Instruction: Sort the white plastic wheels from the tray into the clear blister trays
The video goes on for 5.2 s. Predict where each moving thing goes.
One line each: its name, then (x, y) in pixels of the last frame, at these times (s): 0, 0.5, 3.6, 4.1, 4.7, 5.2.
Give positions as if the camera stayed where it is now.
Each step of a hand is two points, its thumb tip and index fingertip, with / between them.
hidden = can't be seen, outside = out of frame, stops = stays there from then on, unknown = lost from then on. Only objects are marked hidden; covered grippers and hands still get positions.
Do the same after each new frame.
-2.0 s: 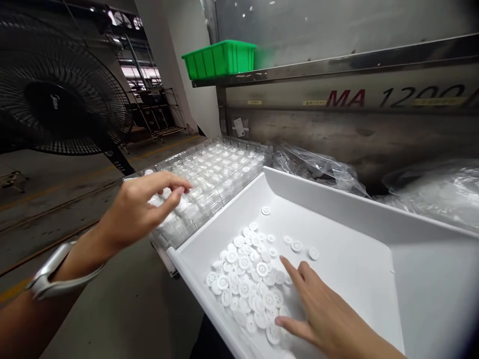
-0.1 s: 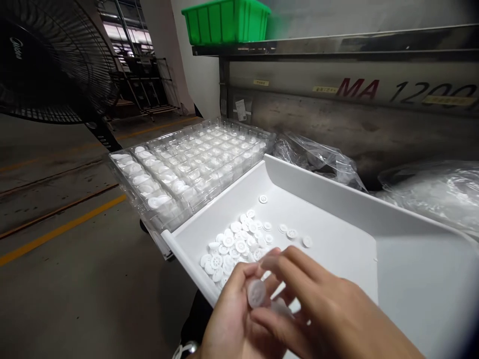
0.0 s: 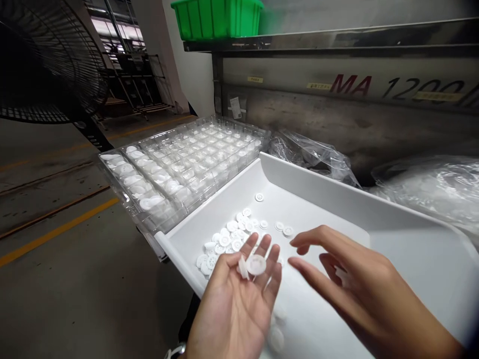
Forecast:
handful of white plastic wheels: (252, 266) (273, 279) (289, 282) (287, 284) (286, 285) (283, 278)
left hand: (247, 251)/(252, 237) (264, 258)/(274, 241) (273, 268)/(287, 247) (276, 265)/(281, 252) (280, 269)/(277, 250) (267, 262)/(281, 247)
right hand: (288, 269)/(287, 259) (281, 288)/(285, 285) unknown

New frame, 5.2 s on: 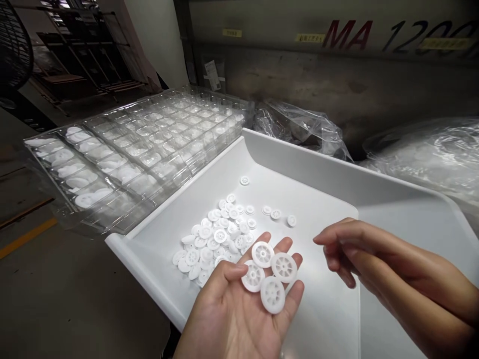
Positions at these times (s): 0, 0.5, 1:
single white plastic wheel: (334, 281) (345, 274) (355, 266)
right hand: (306, 259)/(298, 236) (334, 241)/(321, 234) (325, 261)/(311, 248)

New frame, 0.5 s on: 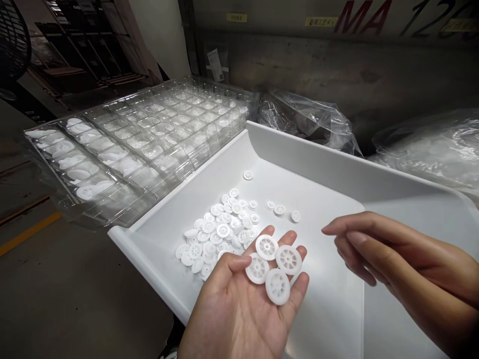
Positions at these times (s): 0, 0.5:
single white plastic wheel: (357, 271) (369, 264)
right hand: (345, 237)/(330, 230) (336, 257)/(320, 243)

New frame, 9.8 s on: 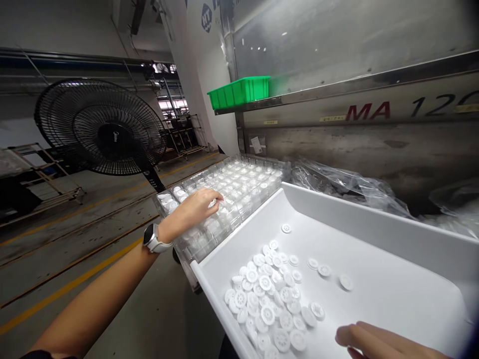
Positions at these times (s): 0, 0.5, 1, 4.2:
left hand: (224, 208)/(224, 200) (223, 207)/(222, 201) (316, 347)/(322, 306) (330, 320)/(334, 308)

